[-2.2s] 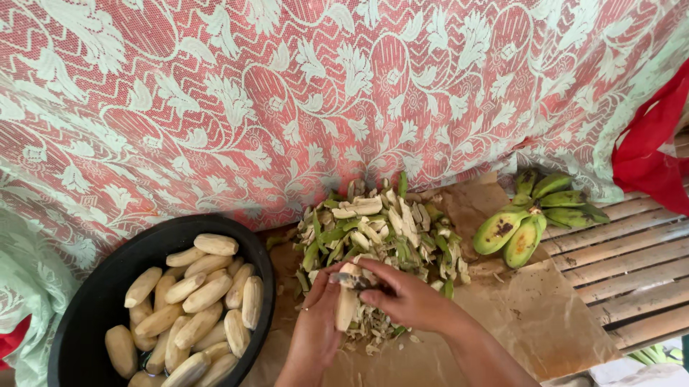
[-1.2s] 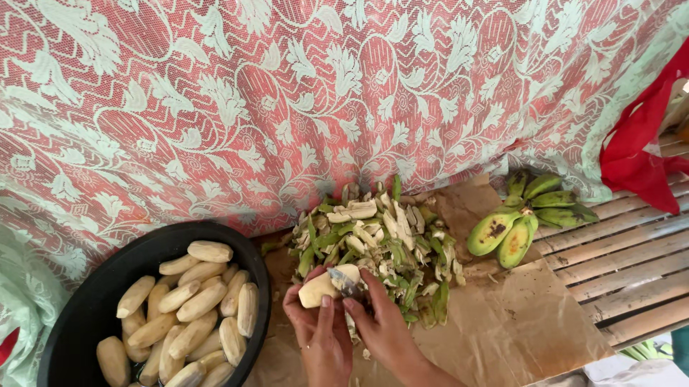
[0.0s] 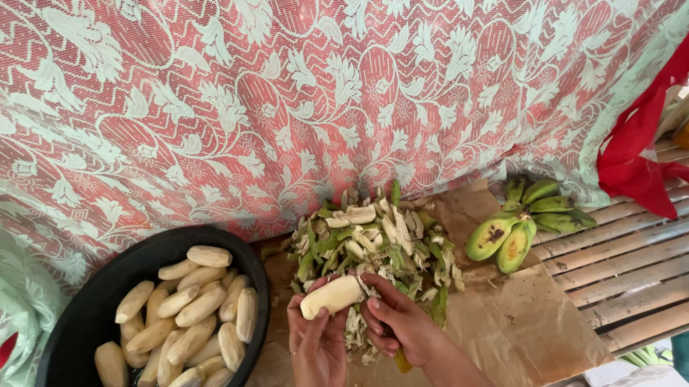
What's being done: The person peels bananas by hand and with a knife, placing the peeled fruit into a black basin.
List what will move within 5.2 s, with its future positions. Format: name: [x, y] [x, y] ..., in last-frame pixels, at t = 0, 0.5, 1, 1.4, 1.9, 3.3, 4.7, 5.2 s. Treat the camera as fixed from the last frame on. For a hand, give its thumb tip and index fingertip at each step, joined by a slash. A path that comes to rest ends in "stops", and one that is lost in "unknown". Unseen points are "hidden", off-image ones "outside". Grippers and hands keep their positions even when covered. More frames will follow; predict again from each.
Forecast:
peeled banana: [332, 297] [332, 294] [325, 292] [335, 293] [354, 314] [350, 317] [339, 300] [344, 308]
yellow-handled knife: [381, 317] [383, 299] [362, 303] [363, 321] [379, 292] [370, 295] [350, 327] [368, 288]
left hand: [321, 306]/[307, 294] [318, 302]/[306, 281] [311, 291]/[305, 265] [316, 289]/[326, 275] [336, 300]/[349, 285] [338, 299]/[348, 283] [322, 285]/[345, 276] [328, 291]/[349, 281]
right hand: [374, 299]/[359, 279] [384, 286]/[365, 268] [362, 316]/[357, 289] [368, 340]/[359, 303] [373, 307]/[380, 260] [375, 310]/[367, 280] [355, 347]/[361, 285] [363, 306]/[375, 257]

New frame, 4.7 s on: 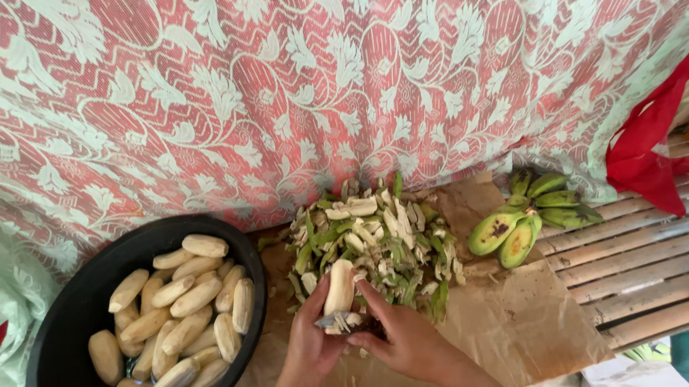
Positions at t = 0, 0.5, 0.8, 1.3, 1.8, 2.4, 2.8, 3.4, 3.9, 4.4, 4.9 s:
peeled banana: [339, 295] [344, 302] [343, 295] [345, 306] [345, 311] [203, 275] [229, 264] stops
yellow-handled knife: [350, 321] [369, 282] [352, 319] [368, 278] [368, 290] [354, 269] [382, 267] [544, 232] [524, 215] [504, 202] [358, 239]
single green banana: [491, 232] [491, 232] [491, 232] [491, 232] [491, 232] [491, 232] [491, 232] [491, 223] [491, 216] [357, 221] [326, 239]
small bunch of green bananas: [517, 236] [517, 236] [517, 236] [517, 236] [517, 236] [517, 236] [517, 236] [517, 226] [510, 214] [488, 216] [463, 237]
left hand: [322, 278]/[346, 270] [327, 285]/[350, 275] [326, 289]/[350, 283] [327, 289]/[351, 285] [331, 293]/[347, 287] [218, 268]/[179, 245] [366, 281]/[365, 250] [484, 251]/[484, 205] [499, 236]/[464, 210] [371, 223]/[367, 210] [331, 251]/[323, 223]
right hand: [355, 342]/[362, 279] [364, 300]/[377, 251] [352, 339]/[361, 275] [370, 297]/[380, 246] [365, 305]/[360, 273] [355, 287]/[363, 250] [379, 282]/[389, 232] [511, 241]/[541, 246] [502, 233]/[531, 222] [493, 219]/[512, 201] [363, 254]/[369, 214]

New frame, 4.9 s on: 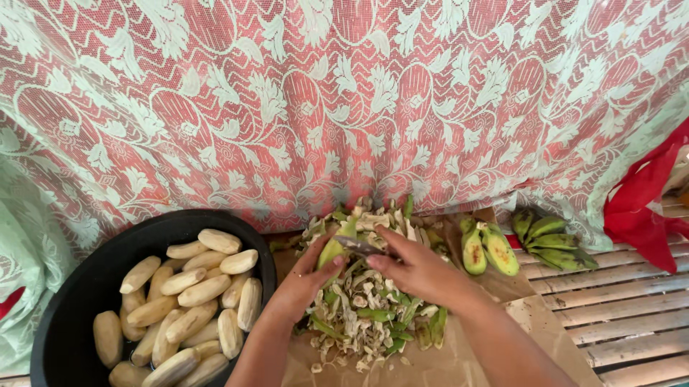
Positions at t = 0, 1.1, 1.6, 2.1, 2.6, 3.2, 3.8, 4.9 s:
yellow-handled knife: [366, 249] [357, 270] [384, 257] [398, 252] [353, 262] [392, 243] [344, 277] [363, 276]
single green banana: [338, 246] [339, 277] [348, 270] [326, 239] [334, 253] [328, 250] [324, 255] [331, 253]
left hand: [340, 259]/[332, 233] [345, 290]/[340, 257] [352, 286]/[351, 248] [318, 241]/[321, 227] [331, 254]/[342, 248] [315, 250]/[323, 236] [314, 253]/[318, 244] [338, 256]/[328, 240]
right hand: [371, 263]/[378, 228] [362, 279]/[369, 274] [389, 244]/[386, 257] [390, 232]/[384, 236] [353, 276]/[365, 241] [385, 248]/[388, 228] [344, 294]/[349, 252] [359, 279]/[357, 255]

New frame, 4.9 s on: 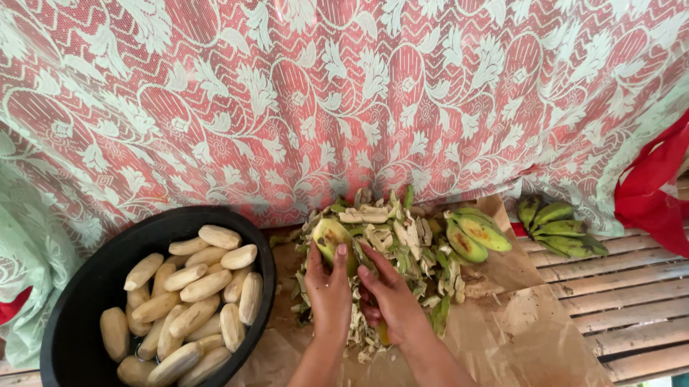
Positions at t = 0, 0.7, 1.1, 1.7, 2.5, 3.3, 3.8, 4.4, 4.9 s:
yellow-handled knife: [366, 267] [369, 266] [373, 265] [390, 271] [386, 258] [377, 269] [359, 270] [371, 273] [370, 278]
single green banana: [333, 243] [341, 246] [346, 249] [345, 251] [337, 252] [345, 261] [336, 248] [338, 252] [326, 248]
left hand: [340, 246]/[330, 231] [350, 249]/[327, 230] [350, 250]/[341, 236] [332, 245]/[336, 230] [324, 249]/[327, 226] [333, 258]/[341, 235] [323, 251]/[323, 228] [321, 250]/[325, 231] [305, 246]/[321, 230]
right hand: [361, 269]/[359, 245] [372, 263]/[367, 246] [370, 264]/[369, 241] [375, 249]/[374, 223] [386, 247]/[380, 235] [384, 254]/[363, 250] [358, 274]/[361, 247] [373, 255]/[375, 264] [368, 261]/[351, 250]

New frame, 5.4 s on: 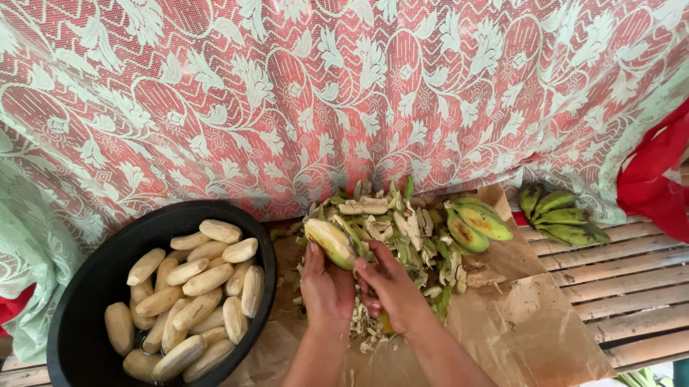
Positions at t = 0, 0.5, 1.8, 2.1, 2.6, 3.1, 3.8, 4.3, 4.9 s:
yellow-handled knife: [366, 267] [373, 270] [387, 252] [384, 249] [362, 248] [352, 261] [374, 267] [380, 274] [381, 276]
single green banana: [332, 243] [338, 245] [338, 248] [328, 245] [343, 247] [341, 242] [349, 256] [353, 262] [343, 258]
left hand: [313, 245]/[321, 227] [332, 243]/[333, 224] [325, 245]/[333, 226] [319, 247]/[319, 224] [344, 259]/[337, 229] [341, 256]/[331, 229] [340, 262]/[338, 235] [349, 267]/[344, 238] [330, 258]/[335, 234]
right hand: [360, 264]/[359, 245] [364, 269]/[360, 246] [390, 236]/[386, 249] [375, 239]/[389, 223] [357, 251]/[355, 232] [348, 272]/[354, 230] [371, 262]/[360, 242] [377, 264]/[365, 246] [376, 256]/[369, 258]

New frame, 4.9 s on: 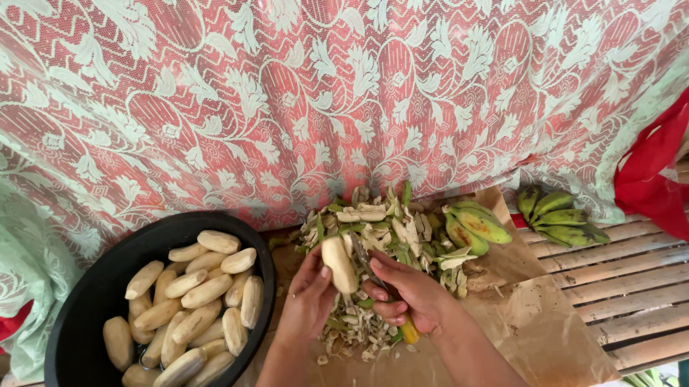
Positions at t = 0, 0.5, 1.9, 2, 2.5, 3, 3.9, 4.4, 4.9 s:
yellow-handled knife: [379, 282] [365, 281] [361, 269] [368, 273] [368, 275] [372, 278] [380, 283] [407, 248] [349, 272]
single green banana: [340, 264] [336, 255] [328, 248] [326, 250] [330, 251] [335, 249] [348, 258] [311, 245] [324, 247]
left hand: [327, 266]/[332, 241] [326, 260]/[320, 232] [316, 252]/[317, 234] [313, 254]/[316, 233] [331, 256]/[330, 236] [330, 249]/[330, 229] [349, 262]/[341, 238] [298, 253]/[302, 234] [313, 253]/[318, 239]
right hand: [373, 262]/[367, 264] [362, 281]/[360, 258] [357, 277]/[353, 253] [365, 274]/[361, 260] [359, 277]/[357, 261] [361, 275]/[357, 247] [373, 267]/[366, 248] [403, 226]/[398, 242] [345, 283]/[350, 234]

